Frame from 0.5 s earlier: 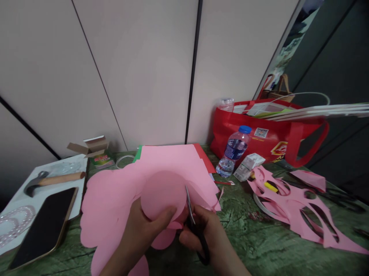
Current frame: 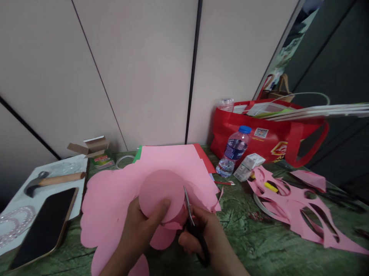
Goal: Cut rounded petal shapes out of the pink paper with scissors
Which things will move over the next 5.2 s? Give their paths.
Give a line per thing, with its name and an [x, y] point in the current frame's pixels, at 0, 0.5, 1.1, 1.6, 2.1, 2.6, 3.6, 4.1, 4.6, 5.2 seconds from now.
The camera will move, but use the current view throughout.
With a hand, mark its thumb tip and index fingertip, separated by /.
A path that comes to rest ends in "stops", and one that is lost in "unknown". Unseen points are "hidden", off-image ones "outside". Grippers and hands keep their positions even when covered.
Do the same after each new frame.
black-handled scissors: [192, 225] [193, 224] [193, 224] [192, 224] [193, 224] [193, 224] [195, 224] [193, 215] [209, 194] hidden
round pink paper petal: [162, 195] [164, 200] [163, 198] [162, 195] [164, 200] [164, 199] [161, 194] [136, 178] [143, 178] hidden
left hand: [169, 199]/[166, 210] [173, 206]/[170, 201] [169, 203]/[164, 204] [165, 194]/[163, 207] [172, 205]/[168, 203] [169, 202]/[164, 193] [160, 195]/[153, 205] [139, 179]/[137, 174] [141, 184]/[137, 175] [179, 212]/[181, 193]
right hand: [171, 244]/[181, 227] [172, 246]/[179, 221] [171, 238]/[180, 224] [168, 246]/[180, 229] [172, 246]/[182, 223] [170, 242]/[182, 225] [176, 233]/[184, 224] [192, 226]/[188, 210] [201, 185]/[201, 188] unknown

